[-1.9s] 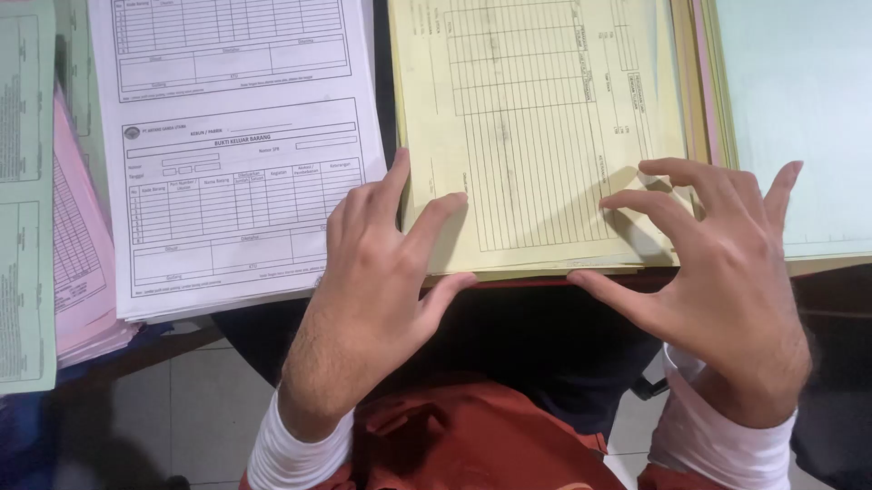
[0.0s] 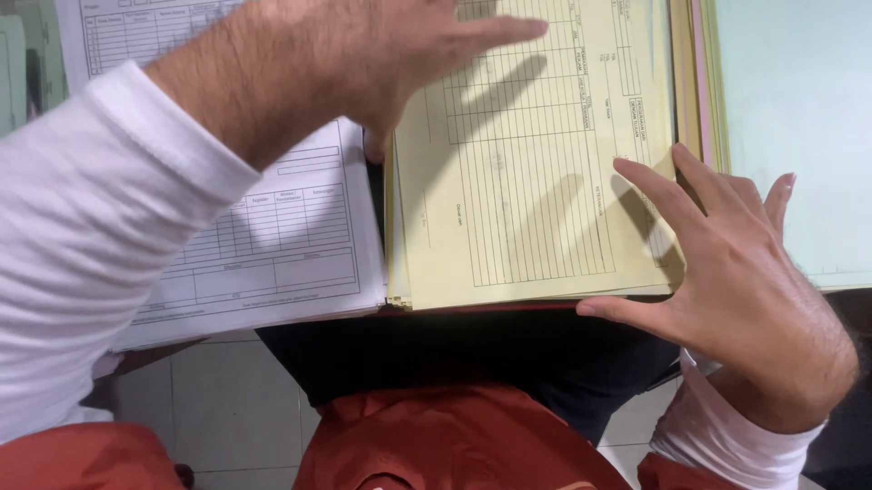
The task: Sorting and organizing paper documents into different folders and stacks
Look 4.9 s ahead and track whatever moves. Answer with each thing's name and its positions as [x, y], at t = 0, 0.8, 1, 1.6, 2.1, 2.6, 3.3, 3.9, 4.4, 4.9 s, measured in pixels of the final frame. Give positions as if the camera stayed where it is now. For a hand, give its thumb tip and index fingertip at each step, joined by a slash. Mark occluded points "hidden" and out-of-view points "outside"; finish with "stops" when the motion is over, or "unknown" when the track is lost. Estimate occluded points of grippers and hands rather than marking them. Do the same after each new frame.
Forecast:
green checklist form sheet: [807, 122] [807, 122] [807, 122] [807, 122] [807, 122] [807, 122] [842, 150] outside [664, 125] outside
left hand: [352, 154]/[540, 23] [390, 180]/[547, 136] [522, 188]/[574, 116] [504, 129]/outside [502, 127]/outside stops
right hand: [587, 316]/[619, 164] [515, 279]/[547, 199] [512, 266]/[539, 214] [711, 267]/[711, 293] [781, 235]/[825, 211] [767, 253]/[820, 216] outside/[861, 193] outside outside [223, 419]/[220, 316]

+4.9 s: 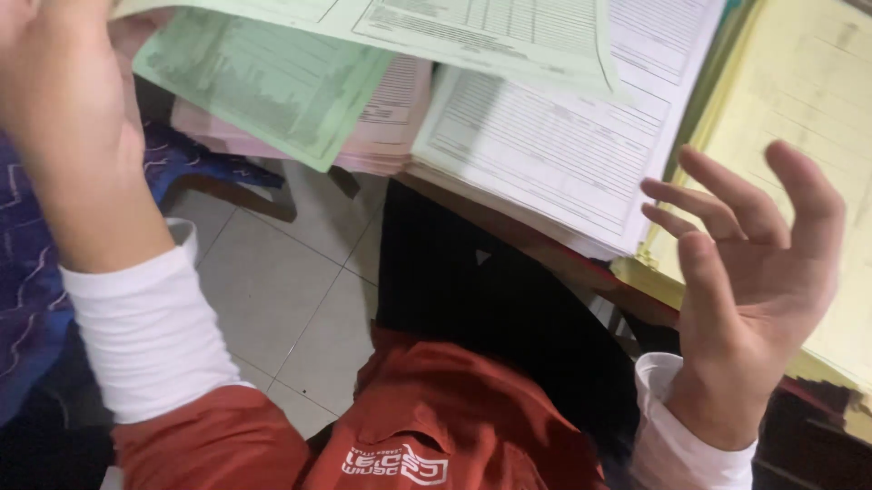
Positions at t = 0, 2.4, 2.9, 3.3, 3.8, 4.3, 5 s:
green checklist form sheet: [409, 20] [325, 23] [324, 21] outside stops
left hand: outside [112, 42]/outside [83, 40]/outside unknown

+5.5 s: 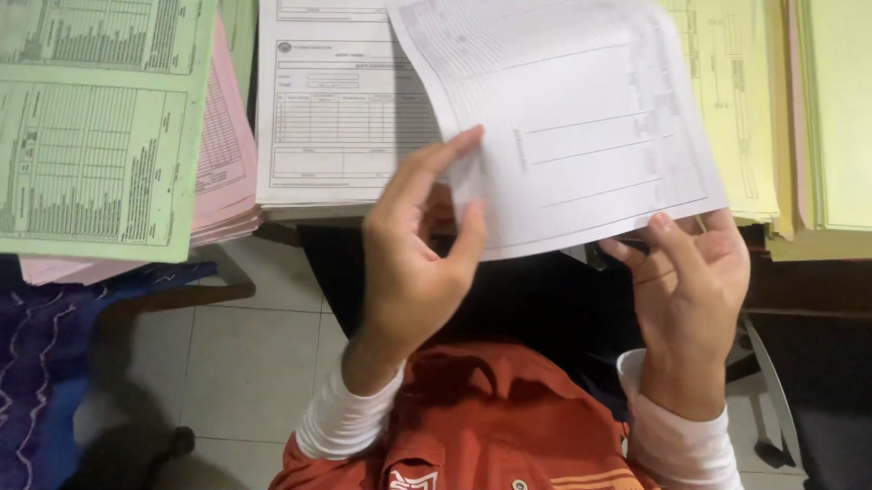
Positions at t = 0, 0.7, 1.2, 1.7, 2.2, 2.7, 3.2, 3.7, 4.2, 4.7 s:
white TOP maintenance form sheet: [565, 116] [389, 82] [386, 61] [383, 58] [368, 68] stops
left hand: [475, 203]/[475, 137] [253, 155]/[263, 94] [329, 223]/[256, 105] [305, 207]/[279, 148] [372, 230]/[363, 152] [371, 219]/[372, 167] [472, 226]/[470, 183] [746, 242]/[758, 221] [805, 251]/[820, 224] [798, 244]/[815, 220]
right hand: [651, 221]/[686, 181] [451, 245]/[437, 128] [452, 222]/[440, 128] [442, 227]/[437, 135] [477, 197]/[487, 142] [535, 176]/[549, 140] [823, 179]/[837, 204] [869, 181]/outside [847, 206]/outside [853, 201]/outside

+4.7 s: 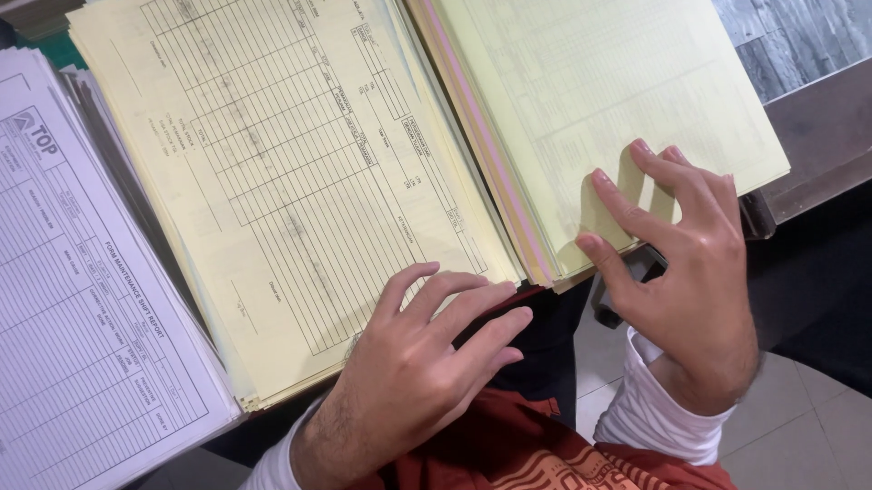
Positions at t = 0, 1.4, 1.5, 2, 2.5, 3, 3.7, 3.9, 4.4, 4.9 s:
yellow grid form sheet: [606, 95] [369, 169] [334, 172] [287, 189] [302, 184] [337, 205] [323, 275] [304, 236] [301, 260] [348, 246]
left hand: [520, 341]/[521, 314] [217, 395]/[130, 322] [189, 382]/[117, 308] [234, 368]/[102, 290] [286, 394]/[261, 399] [191, 393]/[165, 381] [244, 489]/outside [92, 486]/[20, 484] [208, 412]/[178, 416] [158, 426]/[124, 367]
right hand: [581, 229]/[592, 182] [491, 308]/[666, 142] [425, 486]/[316, 397] [378, 364]/[369, 372] [425, 334]/[403, 340] [452, 322]/[451, 333] [418, 283]/[399, 294] [416, 252]/[415, 284] [410, 360]/[396, 364] [389, 416]/[345, 429]

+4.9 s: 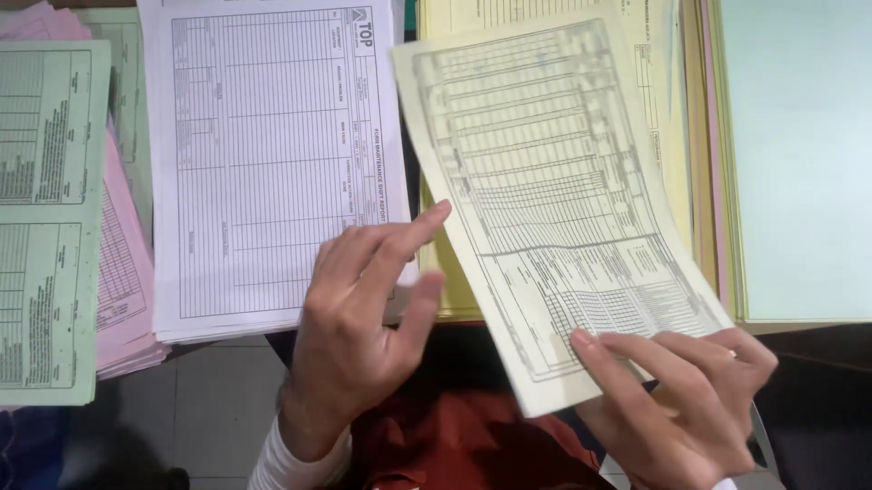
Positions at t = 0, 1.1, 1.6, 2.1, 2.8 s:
yellow grid form sheet: [559, 211] [556, 179] stops
green voucher form sheet: [804, 150] [804, 150] [804, 150] [804, 150] outside
right hand: [615, 348]/[578, 341] [487, 329]/[506, 278] [521, 333]/[550, 281] [764, 288]/[796, 260] outside

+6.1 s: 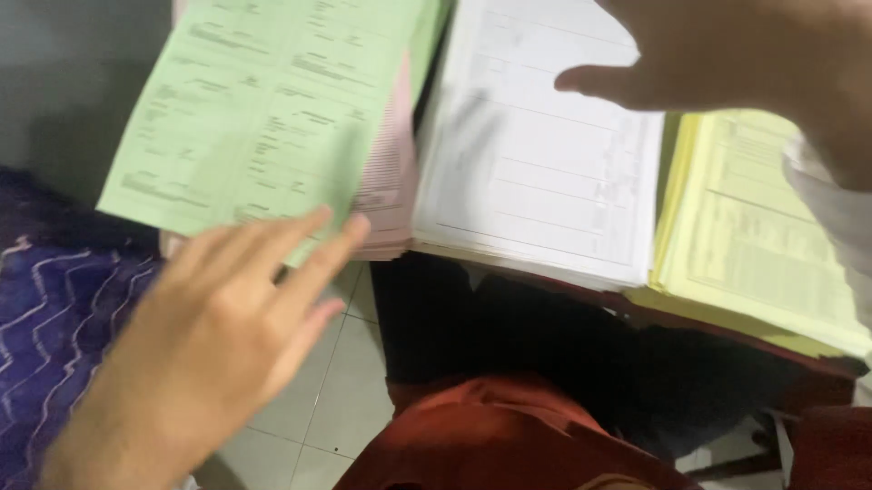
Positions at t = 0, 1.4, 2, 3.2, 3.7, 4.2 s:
white sheet with text and tables: hidden outside outside [778, 211] [625, 163] [592, 141]
left hand: [332, 318]/[365, 229] outside outside [678, 268]/[692, 271] [597, 279]/[608, 278] [584, 245]/[591, 245]
right hand: [561, 89]/outside outside outside unknown

